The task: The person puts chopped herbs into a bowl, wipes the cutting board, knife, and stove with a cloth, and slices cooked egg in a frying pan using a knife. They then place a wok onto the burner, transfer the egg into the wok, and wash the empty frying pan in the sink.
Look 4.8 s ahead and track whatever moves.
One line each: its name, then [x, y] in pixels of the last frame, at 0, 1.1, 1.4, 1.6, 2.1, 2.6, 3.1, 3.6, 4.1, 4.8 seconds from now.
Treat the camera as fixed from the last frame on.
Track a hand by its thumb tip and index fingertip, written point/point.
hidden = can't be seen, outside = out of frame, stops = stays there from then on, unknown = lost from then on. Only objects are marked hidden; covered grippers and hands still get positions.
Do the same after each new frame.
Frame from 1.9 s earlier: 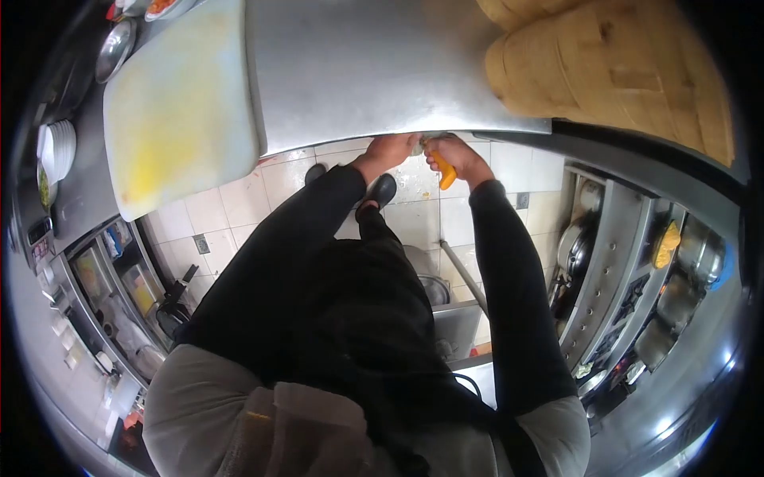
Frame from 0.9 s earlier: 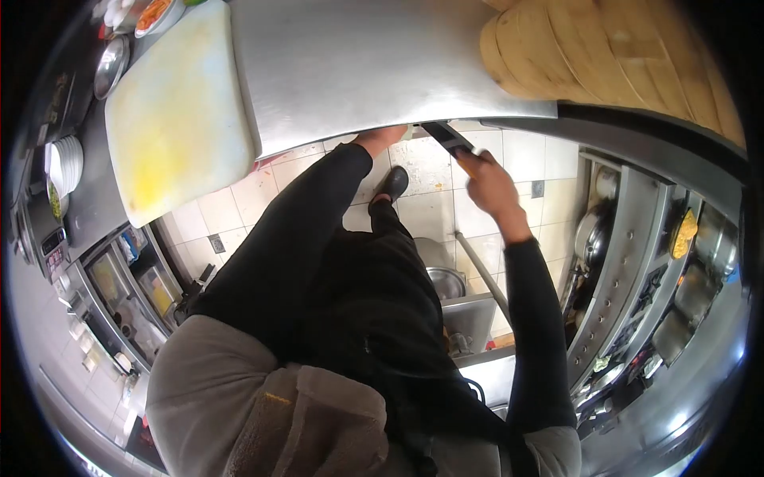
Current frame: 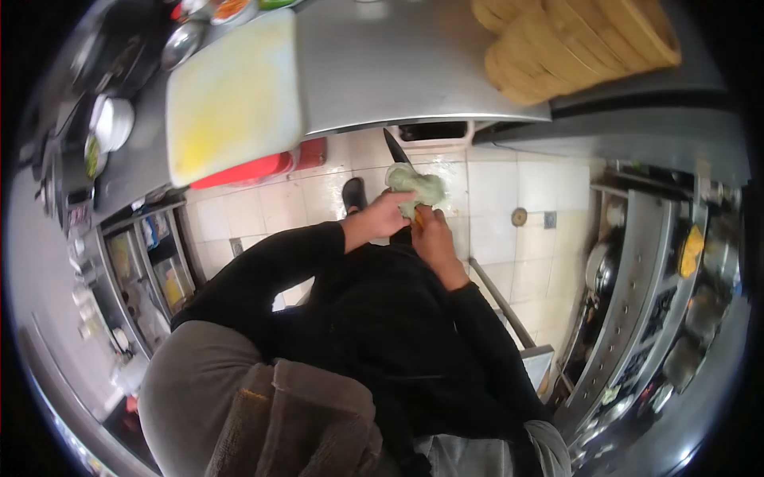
knife with orange handle: [408, 181] [363, 171] [319, 183] [305, 174] [243, 68] [251, 71] stops
light green cloth: [414, 187] [147, 144] [151, 90] [156, 146] [158, 114] [250, 217] [303, 209] [147, 213] [186, 123] hidden
left hand: [414, 193]/[420, 188] [166, 137]/[157, 130] [163, 88]/[162, 86] [163, 159]/[157, 154] [154, 126]/[156, 114] [240, 203]/[251, 197] [297, 215]/[309, 204] [139, 206]/[138, 199] [191, 134]/[182, 105] [333, 179]/[346, 166]
right hand: [417, 221]/[419, 203] [357, 242]/[360, 216] [302, 252]/[308, 227] [288, 232]/[291, 206] [239, 94]/[233, 82] [358, 242]/[363, 234] [389, 250]/[390, 243] [399, 248]/[404, 240] [360, 245]/[374, 237] [441, 311]/[452, 309]

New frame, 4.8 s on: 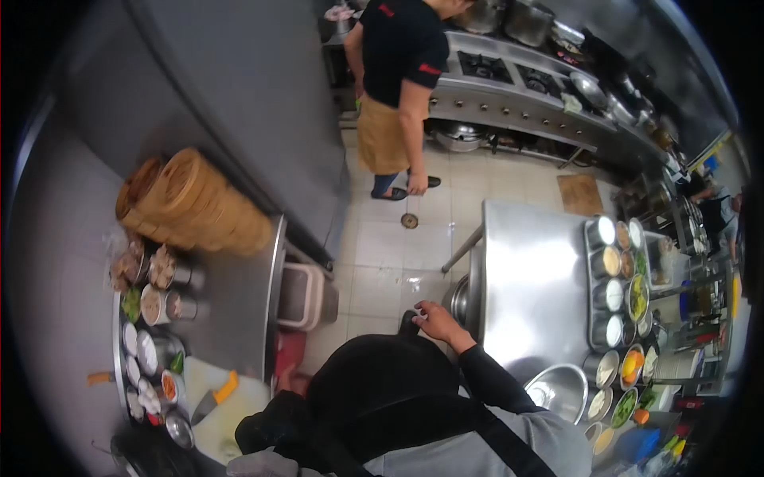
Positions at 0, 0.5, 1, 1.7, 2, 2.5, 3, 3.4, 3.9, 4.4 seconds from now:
light green cloth: [572, 104] [572, 104] [572, 104] [572, 104] [572, 104] [572, 104] [572, 104] [572, 104] [547, 96] [418, 66]
left hand: [303, 375]/[297, 363] [308, 328]/[295, 313] [338, 199]/[333, 179] [352, 199]/[346, 188] [381, 178]/[377, 170] [419, 149]/[415, 145] [446, 159]/[440, 156] [468, 110]/[461, 111] [473, 128]/[462, 132] [439, 142]/[433, 147]
right hand: [415, 318]/[418, 307] [474, 207]/[485, 194] [492, 193]/[515, 193] [537, 184]/[543, 188] [531, 190]/[539, 197] [536, 178]/[540, 181] [547, 137]/[551, 132] [571, 123]/[574, 113] [548, 101]/[543, 95] [425, 73]/[417, 67]

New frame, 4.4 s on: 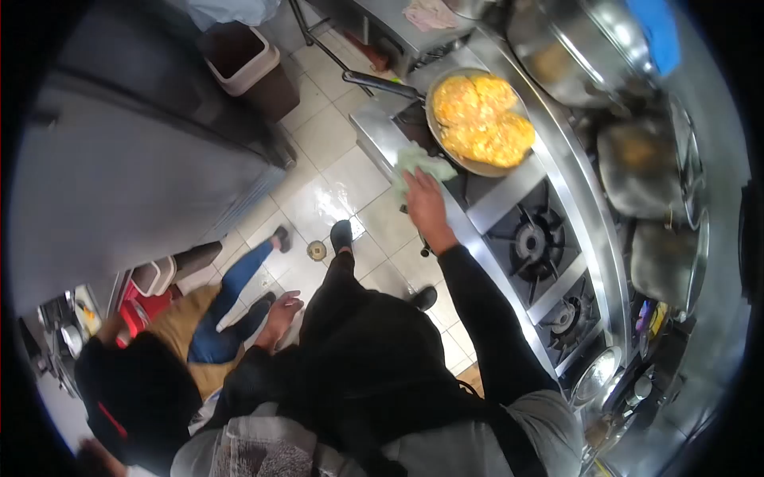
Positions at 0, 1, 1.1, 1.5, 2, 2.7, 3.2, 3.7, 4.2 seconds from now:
light green cloth: [418, 167] [421, 150] [411, 134] [388, 144] [428, 165] [426, 164] [440, 183] [454, 197] [415, 147]
left hand: [301, 304]/[299, 294] [310, 175]/[316, 176] [323, 179]/[325, 178] [354, 137]/[363, 149] [295, 168]/[299, 171] [270, 193]/[273, 190] [258, 209]/[263, 198] [263, 200]/[265, 191] [280, 188]/[285, 182]
right hand: [409, 192]/[408, 171] [408, 166]/[421, 150] [398, 147]/[411, 126] [391, 172]/[394, 156] [437, 156]/[448, 165] [434, 159]/[445, 171] [430, 197]/[450, 194] [442, 213]/[459, 201] [401, 183]/[417, 166]

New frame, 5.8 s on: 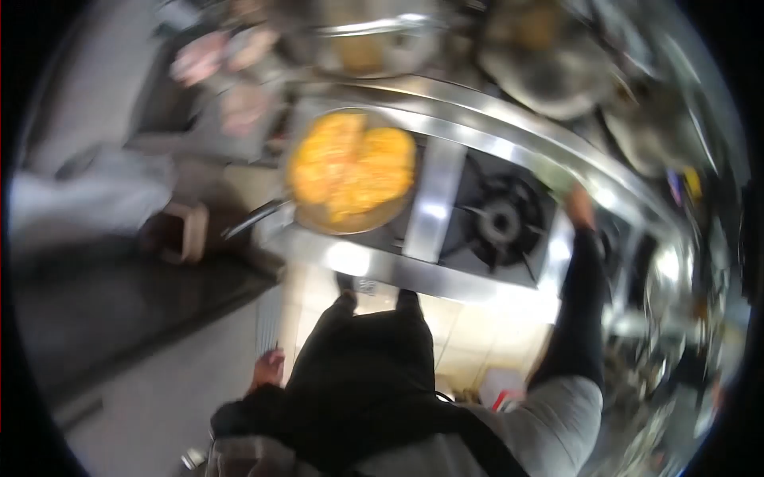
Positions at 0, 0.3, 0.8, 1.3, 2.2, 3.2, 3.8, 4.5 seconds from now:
light green cloth: [557, 176] [560, 271] [483, 340] [455, 372] [464, 384] [443, 372] [321, 328] [265, 229]
left hand: [278, 357]/[280, 354] [206, 249]/[205, 240] [264, 244]/[264, 246] [336, 290]/[327, 293] [395, 280]/[390, 289] [388, 280]/[385, 287] [303, 305]/[323, 306] [233, 222]/[234, 217]
right hand: [561, 188]/[560, 176] [548, 296]/[550, 284] [487, 358]/[490, 352] [461, 385]/[463, 384] [464, 399]/[463, 396] [451, 390]/[449, 386] [332, 341]/[321, 325] [259, 262]/[260, 232]

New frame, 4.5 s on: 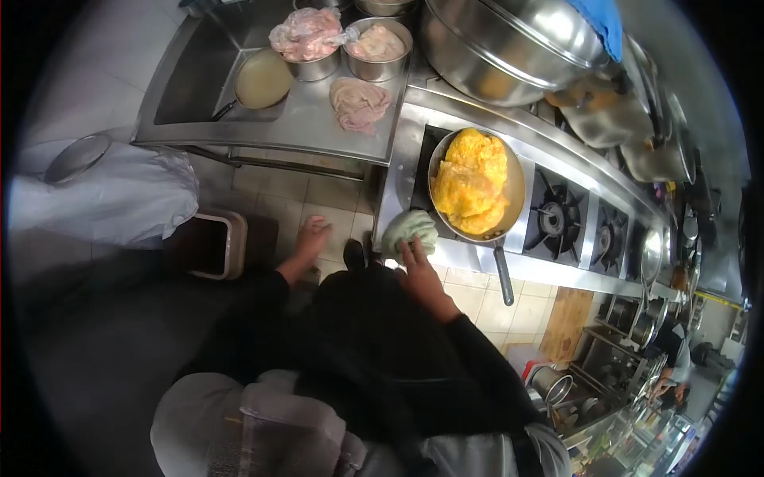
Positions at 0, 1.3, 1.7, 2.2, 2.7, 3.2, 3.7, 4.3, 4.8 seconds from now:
light green cloth: [409, 234] [418, 164] [372, 210] [353, 99] [306, 90] [281, 101] [301, 136] [154, 115] [259, 4]
pink cloth: [359, 104] [359, 104] [359, 104] [344, 90] [186, 107] [242, 92] [310, 99] [363, 112] [363, 106]
left hand: [331, 228]/[324, 222] [266, 124]/[270, 128] [260, 139]/[273, 126] [317, 111]/[332, 100] [193, 98]/[193, 93] [241, 76]/[250, 68] [294, 149]/[307, 122] [154, 124]/[148, 124] [242, 10]/[254, 2]
right hand: [398, 268]/[407, 236] [392, 171]/[401, 164] [368, 213]/[385, 206] [326, 113]/[367, 99] [326, 100]/[328, 82] [295, 115]/[291, 100] [321, 125]/[319, 124] [360, 113]/[364, 116] [356, 103]/[363, 103]

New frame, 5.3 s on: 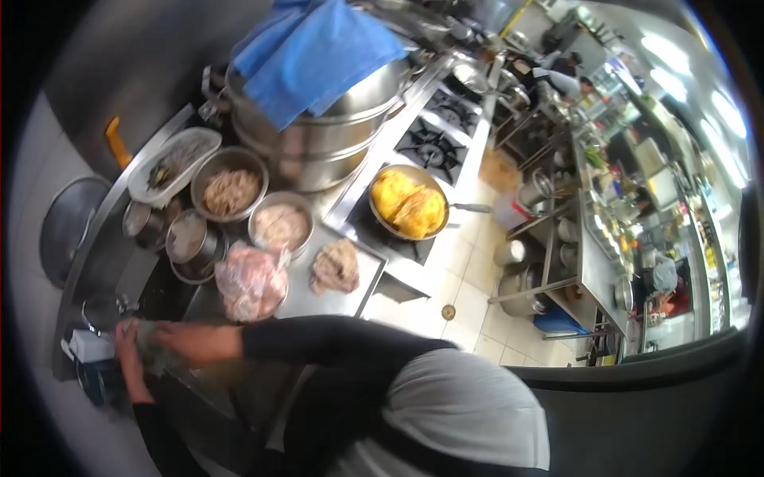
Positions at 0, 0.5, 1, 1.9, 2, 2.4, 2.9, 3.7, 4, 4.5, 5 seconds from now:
light green cloth: [149, 343] hidden hidden hidden hidden [233, 380] [247, 361] [278, 362] [369, 289] [533, 228] [618, 253]
left hand: [133, 323]/[133, 319] [142, 375]/[132, 366] [145, 341]/[143, 327] [158, 350]/[160, 348] [168, 350]/[169, 349] [125, 328]/[136, 331] [156, 352]/[162, 348] [275, 379]/[269, 371] [368, 291]/[360, 276] [534, 245]/[537, 224] [533, 226]/[526, 223]
right hand: [184, 364]/[155, 338] [110, 338]/[120, 334] [126, 353]/[125, 342] [171, 372]/[166, 365] [186, 380]/[183, 376] [237, 390]/[240, 387] [250, 381]/[251, 373] [464, 286]/[466, 288] [498, 274]/[498, 279] [537, 230]/[528, 227] [613, 256]/[623, 253]

